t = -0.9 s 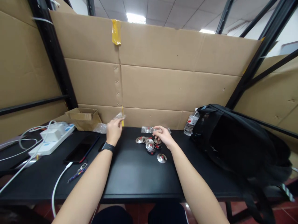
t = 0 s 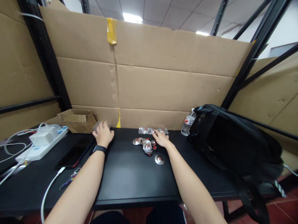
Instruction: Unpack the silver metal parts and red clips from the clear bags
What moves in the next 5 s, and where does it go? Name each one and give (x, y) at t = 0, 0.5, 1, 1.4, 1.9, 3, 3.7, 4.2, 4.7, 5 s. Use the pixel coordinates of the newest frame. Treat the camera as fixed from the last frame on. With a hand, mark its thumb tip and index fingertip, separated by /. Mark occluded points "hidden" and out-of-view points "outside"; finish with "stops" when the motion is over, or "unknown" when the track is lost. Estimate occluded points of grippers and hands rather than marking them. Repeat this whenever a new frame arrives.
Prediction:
clear plastic bag: (152, 131) (154, 136) (154, 131) (148, 135) (147, 137) (147, 129) (101, 126) stops
left hand: (111, 130)/(108, 122) (134, 134)/(136, 127) (138, 132)/(140, 130) (146, 135)/(145, 141) (144, 135)/(146, 134) (140, 135)/(145, 130) (104, 127)/(102, 125) (109, 130)/(106, 127) (117, 124)/(116, 120) (141, 131)/(142, 128)
right hand: (153, 134)/(153, 131) (157, 141)/(153, 134) (158, 129)/(155, 130) (152, 132)/(150, 136) (149, 133)/(148, 131) (151, 132)/(153, 127) (151, 134)/(150, 131) (151, 133)/(149, 130) (146, 129)/(145, 130) (149, 128)/(149, 134)

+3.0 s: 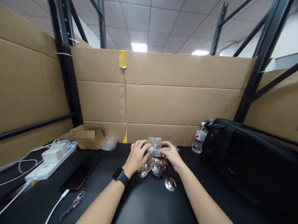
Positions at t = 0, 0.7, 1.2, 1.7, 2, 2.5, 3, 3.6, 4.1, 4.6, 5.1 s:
clear plastic bag: (155, 146) (107, 143) (109, 142) (108, 143) (108, 143) (108, 143) (108, 143) (108, 143) (108, 143) (108, 143) hidden
clear plastic bag: (151, 147) (151, 147) (151, 147) (151, 146) (154, 149) (158, 156) (158, 156) (155, 153) (156, 148) (152, 145) (108, 142)
left hand: (147, 153)/(152, 147) (110, 143)/(109, 141) (116, 146)/(113, 143) (124, 140)/(123, 136) (148, 149)/(149, 144) (154, 162)/(155, 156) (154, 158)/(155, 157) (151, 151)/(151, 150) (150, 148)/(151, 146) (149, 152)/(153, 151) (111, 143)/(110, 141)
right hand: (159, 149)/(161, 144) (159, 152)/(158, 148) (158, 150)/(156, 146) (153, 145)/(152, 146) (156, 145)/(157, 151) (160, 150)/(160, 151) (161, 150)/(161, 152) (159, 155)/(158, 152) (161, 148)/(161, 144) (160, 148)/(160, 144) (175, 153)/(173, 147)

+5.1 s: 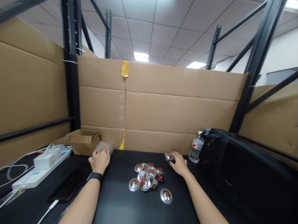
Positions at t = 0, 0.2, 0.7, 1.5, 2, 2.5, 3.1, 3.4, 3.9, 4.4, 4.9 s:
clear plastic bag: (169, 157) (169, 156) (168, 157) (158, 168) (158, 160) (154, 158) (134, 144) (106, 146) (103, 149) (106, 150) (106, 150)
round silver metal part: hidden hidden hidden hidden hidden hidden (133, 185) (133, 185) (132, 190) (132, 198) (152, 162)
small red clip: hidden hidden hidden hidden hidden hidden (133, 184) (133, 184) (135, 188) (134, 194) (151, 159)
left hand: (107, 149)/(106, 147) (113, 148)/(109, 146) (128, 150)/(128, 145) (151, 165)/(150, 169) (151, 162)/(150, 154) (149, 158)/(150, 157) (133, 150)/(136, 149) (103, 148)/(104, 148) (114, 150)/(114, 143) (134, 153)/(138, 150) (150, 162)/(151, 162)
right hand: (172, 162)/(170, 156) (171, 164)/(169, 157) (170, 158)/(168, 157) (159, 158)/(158, 158) (162, 153)/(163, 151) (157, 158)/(158, 158) (157, 157)/(157, 154) (152, 167)/(150, 163) (134, 194)/(132, 191) (135, 195)/(135, 195) (152, 160)/(152, 160)

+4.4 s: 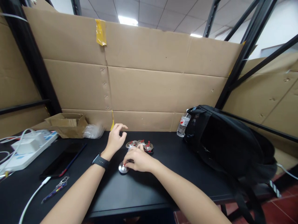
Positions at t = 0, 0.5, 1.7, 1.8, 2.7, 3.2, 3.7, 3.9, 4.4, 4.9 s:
round silver metal part: (123, 167) (141, 138) (156, 140) (155, 141) hidden hidden hidden hidden hidden hidden
round silver metal part: hidden hidden hidden hidden (141, 141) (157, 137) (157, 142) stops
round silver metal part: hidden hidden (134, 156) (134, 156) (134, 156) (134, 156) (135, 157) (135, 153) (137, 143) (138, 142)
small red clip: (124, 164) (139, 136) (117, 141) (116, 142) (113, 146) hidden hidden hidden hidden hidden
small red clip: hidden hidden hidden hidden (139, 141) (120, 139) hidden hidden hidden hidden
small red clip: hidden hidden (133, 155) (133, 155) (133, 155) (133, 155) (133, 155) (134, 151) (138, 138) (138, 135)
left hand: (123, 132)/(127, 129) (139, 138)/(140, 138) (117, 144)/(117, 144) (121, 143)/(122, 144) (140, 144)/(139, 145) (117, 141)/(117, 142) (132, 158)/(133, 157) (136, 151)/(137, 152) (135, 137)/(137, 134) (138, 140)/(138, 139)
right hand: (126, 165)/(125, 165) (140, 136)/(141, 136) (155, 143)/(154, 139) (152, 143)/(149, 140) (139, 144)/(140, 141) (156, 140)/(155, 137) (158, 138)/(155, 138) (148, 142)/(147, 139) (138, 144)/(138, 146) (138, 138)/(134, 141)

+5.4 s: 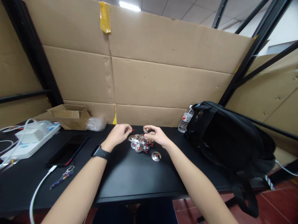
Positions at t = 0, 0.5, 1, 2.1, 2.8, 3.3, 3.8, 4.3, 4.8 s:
round silver metal part: (147, 131) (159, 136) (159, 137) hidden hidden hidden hidden hidden hidden
round silver metal part: (139, 147) (139, 147) (140, 147) (153, 131) (160, 136) (159, 137) hidden hidden hidden
round silver metal part: (135, 144) (135, 144) (135, 144) (135, 144) (135, 143) (137, 141) (143, 135) (149, 130) (159, 136)
small red clip: (133, 131) (120, 138) (120, 137) hidden hidden hidden hidden hidden hidden
small red clip: hidden hidden (140, 148) (131, 134) hidden hidden hidden hidden hidden
small red clip: hidden hidden hidden (135, 142) (134, 141) (137, 141) (141, 134) (135, 132) (123, 136)
left hand: (131, 131)/(132, 132) (122, 137)/(122, 138) (140, 151)/(139, 150) (131, 131)/(131, 133) (132, 142)/(131, 141) (135, 144)/(136, 147) (140, 133)/(140, 133) (134, 130)/(134, 128) (123, 136)/(126, 134)
right hand: (145, 136)/(144, 128) (157, 139)/(158, 134) (157, 135)/(157, 134) (152, 136)/(150, 125) (158, 139)/(158, 135) (158, 140)/(156, 137) (142, 143)/(141, 128) (147, 135)/(147, 124) (158, 137)/(156, 133)

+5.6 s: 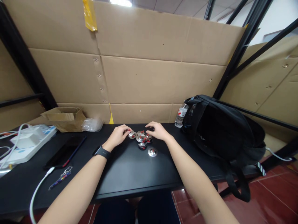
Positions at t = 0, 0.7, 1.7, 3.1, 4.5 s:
round silver metal part: (132, 134) (139, 136) (139, 129) (148, 126) (155, 132)
small red clip: (131, 133) (139, 132) (138, 127) (125, 128) hidden
left hand: (131, 131)/(132, 132) (139, 132)/(140, 133) (136, 128)/(137, 127) (124, 127)/(122, 129) (132, 135)/(132, 137)
right hand: (147, 132)/(145, 128) (140, 136)/(139, 134) (137, 129)/(140, 130) (144, 131)/(145, 124) (154, 135)/(153, 130)

